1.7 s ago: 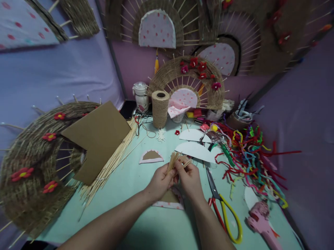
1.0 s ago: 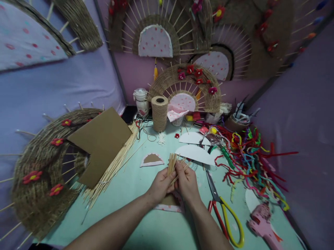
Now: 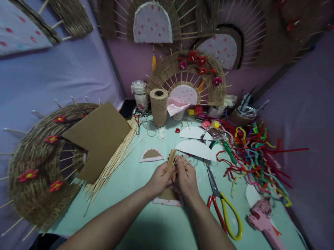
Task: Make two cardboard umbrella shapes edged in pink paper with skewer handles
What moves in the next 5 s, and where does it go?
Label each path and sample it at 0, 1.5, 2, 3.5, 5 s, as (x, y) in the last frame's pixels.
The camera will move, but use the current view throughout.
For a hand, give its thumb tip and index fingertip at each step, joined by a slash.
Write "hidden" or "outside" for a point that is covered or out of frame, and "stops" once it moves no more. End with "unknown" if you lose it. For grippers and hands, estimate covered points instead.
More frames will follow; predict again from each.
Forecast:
bundle of short wooden skewers: (171, 164) (172, 165) (172, 165) (171, 166) (175, 172)
right hand: (178, 158)/(170, 160) (175, 159)/(172, 164) (177, 159)/(175, 164) (177, 160)/(178, 163) (174, 162)/(175, 164)

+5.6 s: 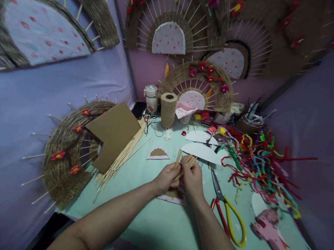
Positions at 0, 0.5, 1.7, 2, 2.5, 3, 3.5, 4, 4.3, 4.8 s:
bundle of short wooden skewers: (180, 167) (181, 165) (183, 188) (161, 202) (157, 207) (145, 197) (163, 191) stops
pink-edged cardboard semicircle: (173, 195) (173, 195) hidden hidden hidden (167, 188) (156, 190) stops
left hand: (182, 164)/(183, 171) (182, 165)/(187, 169) (191, 203)/(181, 212) (165, 205)/(171, 204) (159, 212)/(167, 210) (150, 205)/(157, 210) (166, 195)/(170, 198) (169, 199)/(173, 198) (169, 198)/(171, 198) (168, 196)/(172, 204)
right hand: (183, 157)/(183, 163) (179, 159)/(180, 160) (174, 181)/(168, 198) (150, 209)/(142, 200) (147, 224)/(139, 220) (172, 193)/(170, 171) (159, 201)/(154, 192) (159, 198)/(153, 201) (158, 197)/(153, 203) (157, 198)/(152, 196)

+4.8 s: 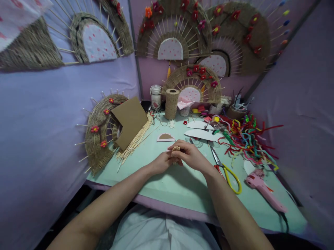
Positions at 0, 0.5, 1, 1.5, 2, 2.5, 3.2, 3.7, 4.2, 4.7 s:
left hand: (178, 158)/(181, 165) (180, 156)/(182, 161) (180, 156)/(182, 162) (179, 157)/(182, 161) (180, 157)/(182, 160) (181, 156)/(183, 157) (179, 158)/(181, 160) (178, 158)/(182, 161) (179, 159)/(184, 157) (181, 160)/(184, 164)
right hand: (172, 152)/(168, 152) (172, 150)/(170, 154) (175, 150)/(173, 148) (180, 146)/(181, 147) (182, 141)/(181, 142) (192, 143)/(191, 142) (178, 146)/(172, 143) (209, 136)/(206, 135) (181, 149)/(181, 145) (176, 153)/(172, 157)

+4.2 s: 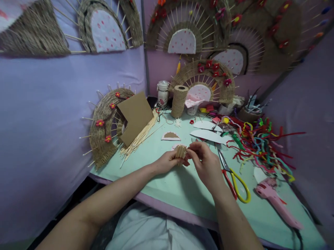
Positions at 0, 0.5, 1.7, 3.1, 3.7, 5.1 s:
left hand: (184, 160)/(189, 158) (186, 161)/(189, 166) (189, 157)/(189, 162) (187, 156)/(185, 159) (188, 152)/(184, 157) (187, 158)/(191, 157)
right hand: (188, 151)/(189, 146) (182, 154)/(177, 157) (182, 154)/(180, 159) (179, 148)/(171, 153) (180, 145)/(168, 148) (174, 150)/(168, 155)

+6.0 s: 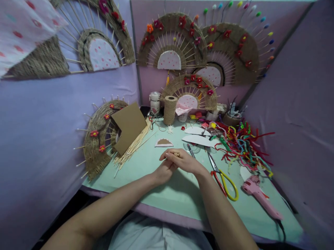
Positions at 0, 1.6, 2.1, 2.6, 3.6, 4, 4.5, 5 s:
green-handled pruning shears: hidden hidden (210, 134) (215, 138) (233, 150) (237, 135) (191, 169) (184, 183)
left hand: (180, 162)/(183, 158) (180, 160)/(181, 160) (179, 159)/(176, 165) (179, 160)/(176, 166) (180, 161)/(176, 166) (180, 160)/(177, 165) (176, 155)/(178, 158) (180, 160)/(179, 163)
right hand: (165, 155)/(162, 162) (174, 158)/(172, 151) (209, 131)/(210, 129) unknown

